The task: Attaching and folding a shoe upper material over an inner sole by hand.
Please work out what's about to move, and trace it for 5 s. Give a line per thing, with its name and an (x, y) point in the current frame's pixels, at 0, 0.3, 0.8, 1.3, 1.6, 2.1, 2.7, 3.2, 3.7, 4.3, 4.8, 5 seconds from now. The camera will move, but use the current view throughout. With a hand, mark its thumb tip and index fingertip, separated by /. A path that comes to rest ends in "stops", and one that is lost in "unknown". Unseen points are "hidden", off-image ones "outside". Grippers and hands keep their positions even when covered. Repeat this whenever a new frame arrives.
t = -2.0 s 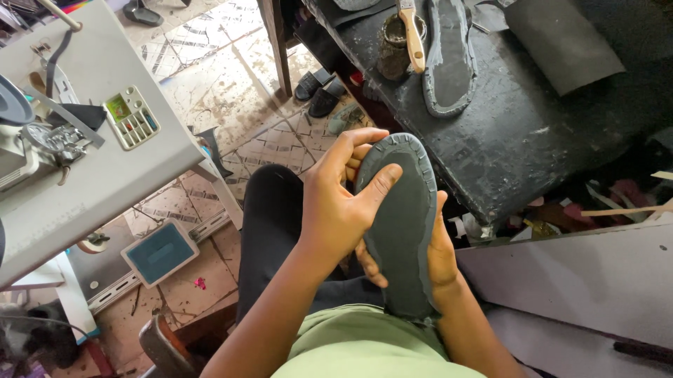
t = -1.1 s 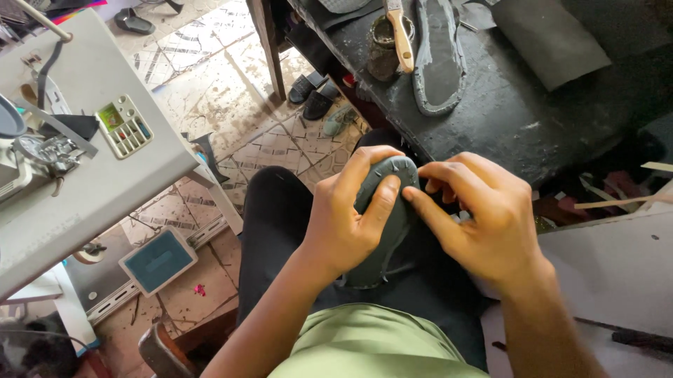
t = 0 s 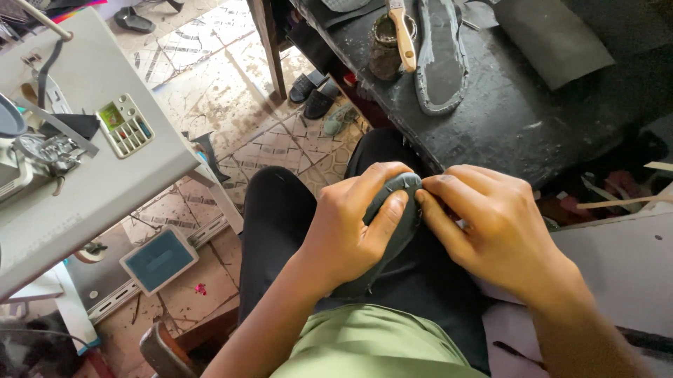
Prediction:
dark insole wrapped in gray material: (393, 237) (395, 243) (397, 231) (400, 260) (398, 276) (389, 269) (395, 253) (415, 243) (419, 221) (403, 221) (391, 225) (395, 221)
left hand: (400, 195)/(406, 170) (400, 197)/(406, 175) (392, 183)/(397, 158) (402, 210)/(410, 190) (382, 234)/(388, 210) (395, 204)/(394, 197) (406, 200)/(408, 200) (418, 172)/(424, 128) (408, 178)/(406, 161) (391, 137)/(381, 133) (379, 128)/(389, 149) (372, 125)/(377, 151)
right hand: (422, 202)/(425, 191) (413, 191)/(428, 193) (411, 213)/(418, 213) (407, 227)/(419, 223) (398, 240)/(411, 234) (396, 235)/(401, 238) (453, 228)/(409, 224) (430, 223)/(391, 216) (426, 210)/(426, 200) (415, 213)/(419, 207) (414, 223)/(410, 213) (421, 206)/(410, 203)

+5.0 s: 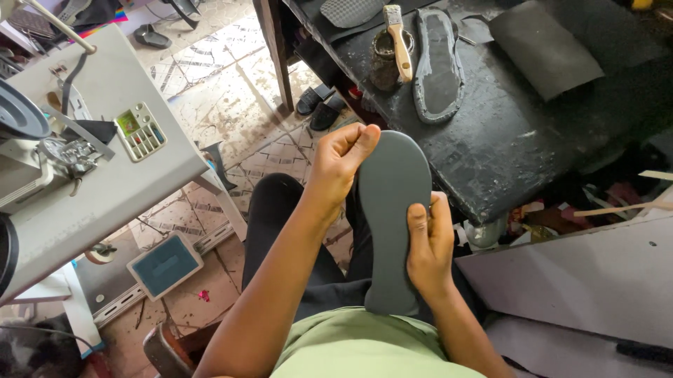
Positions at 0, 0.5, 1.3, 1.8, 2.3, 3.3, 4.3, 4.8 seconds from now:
dark insole wrapped in gray material: (393, 220) (408, 213) (380, 178) (375, 157) (362, 167) (345, 190) (369, 183) (369, 185)
left hand: (372, 128)/(377, 154) (380, 167)/(390, 164) (353, 138)/(355, 139) (329, 123)/(344, 112) (331, 126)/(302, 82) (308, 111)/(336, 96) (336, 116)/(348, 137) (357, 118)/(365, 130)
right hand: (418, 207)/(408, 205) (433, 193)/(423, 195) (400, 204)/(389, 194) (391, 211)/(388, 195) (374, 222)/(382, 201) (380, 229)/(348, 226) (395, 218)/(354, 224) (396, 218)/(355, 225)

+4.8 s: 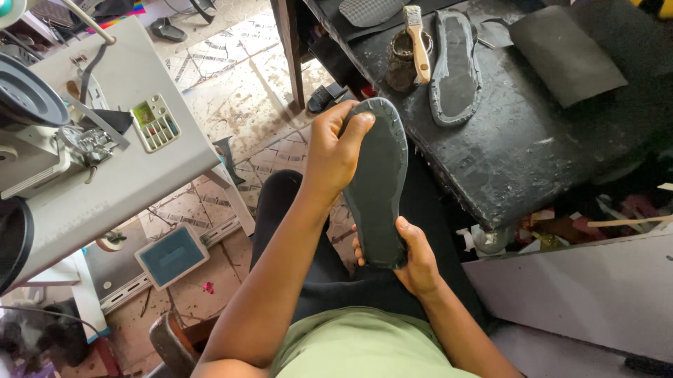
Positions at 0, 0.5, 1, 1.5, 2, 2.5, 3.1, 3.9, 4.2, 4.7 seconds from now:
dark insole wrapped in gray material: (377, 184) (383, 177) (378, 180) (378, 185) (377, 199) (380, 216) (382, 217) (380, 216) (382, 222) (382, 224)
left hand: (368, 116)/(376, 128) (346, 108)/(377, 118) (358, 101)/(377, 118) (372, 117)/(392, 114) (391, 153)/(383, 144) (401, 169)/(394, 160) (400, 176)/(391, 163) (403, 180)/(396, 161) (408, 188)/(401, 166) (412, 194)/(406, 171)
right hand: (403, 218)/(361, 224) (409, 212)/(364, 220) (403, 211)/(359, 220) (400, 212)/(354, 219) (432, 190)/(404, 190) (441, 165)/(411, 166) (410, 186)/(402, 174) (441, 176)/(448, 168) (443, 183)/(443, 175) (453, 185)/(452, 169)

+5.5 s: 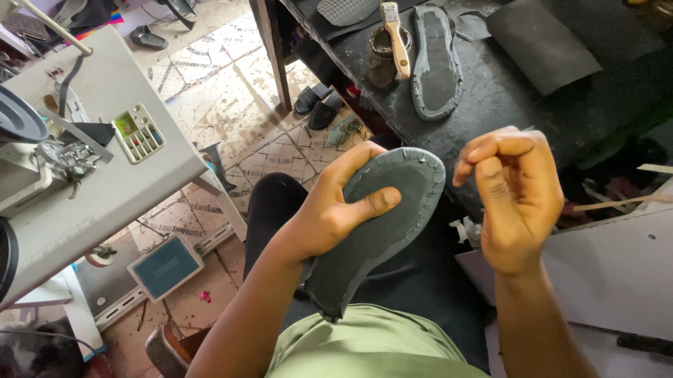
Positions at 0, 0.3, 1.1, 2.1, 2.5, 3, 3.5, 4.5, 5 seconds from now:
dark insole wrapped in gray material: (376, 231) (379, 217) (405, 226) (393, 223) (387, 225) (400, 221) (395, 220) (399, 224) (390, 220)
left hand: (400, 196)/(397, 173) (387, 175)/(387, 161) (402, 162)/(394, 150) (382, 174)/(372, 168) (367, 180)/(366, 167) (385, 177)/(379, 162) (394, 171)/(383, 169) (397, 190)/(385, 179) (382, 184)/(377, 178)
right hand: (485, 157)/(480, 160) (442, 199)/(413, 178) (420, 210)/(378, 218) (354, 248)/(368, 214) (362, 256)/(371, 231) (389, 241)/(381, 235) (367, 248)/(371, 217) (370, 245)/(377, 216) (370, 254)/(370, 222)

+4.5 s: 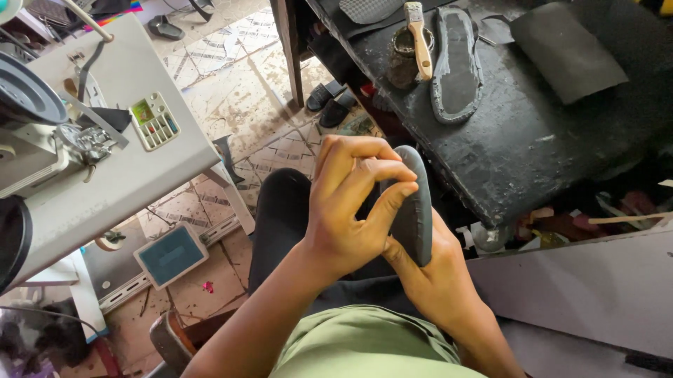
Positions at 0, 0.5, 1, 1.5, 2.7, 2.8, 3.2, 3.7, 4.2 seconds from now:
dark insole wrapped in gray material: (412, 220) (403, 216) (394, 217) (401, 228) (407, 227) (406, 228) (408, 224) (389, 203) (398, 191)
left hand: (413, 185)/(402, 173) (398, 179)/(394, 173) (362, 143)/(359, 145) (378, 150)/(400, 139) (378, 142)/(389, 137) (375, 139)/(388, 136) (368, 146)/(369, 184) (356, 108)/(337, 148) (373, 148)/(394, 154)
right hand: (380, 241)/(388, 212) (380, 249)/(381, 218) (364, 243)/(382, 232) (402, 236)/(374, 245) (430, 224)/(377, 228) (431, 223)/(377, 229) (439, 208)/(378, 222) (434, 202)/(371, 225) (438, 183)/(373, 204)

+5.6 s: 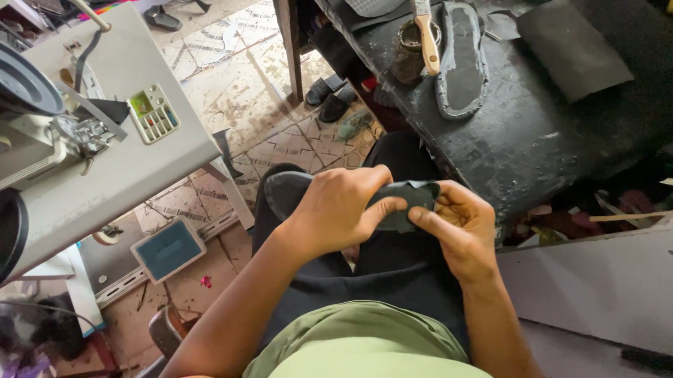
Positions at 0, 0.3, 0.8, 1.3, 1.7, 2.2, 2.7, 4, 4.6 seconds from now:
dark insole wrapped in gray material: (374, 206) (372, 209) (379, 219) (381, 231) (376, 248) (371, 270) (365, 241) (379, 235) (373, 246)
left hand: (399, 207)/(382, 189) (389, 181)/(369, 172) (411, 202)/(388, 179) (417, 219)/(394, 190) (413, 241)/(392, 207) (399, 271)/(398, 241) (394, 233)/(379, 205) (412, 246)/(391, 214) (414, 269)/(393, 234)
right hand: (416, 211)/(417, 192) (476, 186)/(473, 176) (434, 179)/(438, 178) (448, 180)/(451, 183) (429, 219)/(445, 218) (447, 240)/(456, 251) (461, 223)/(452, 226) (428, 227)/(425, 203) (428, 246)/(429, 228)

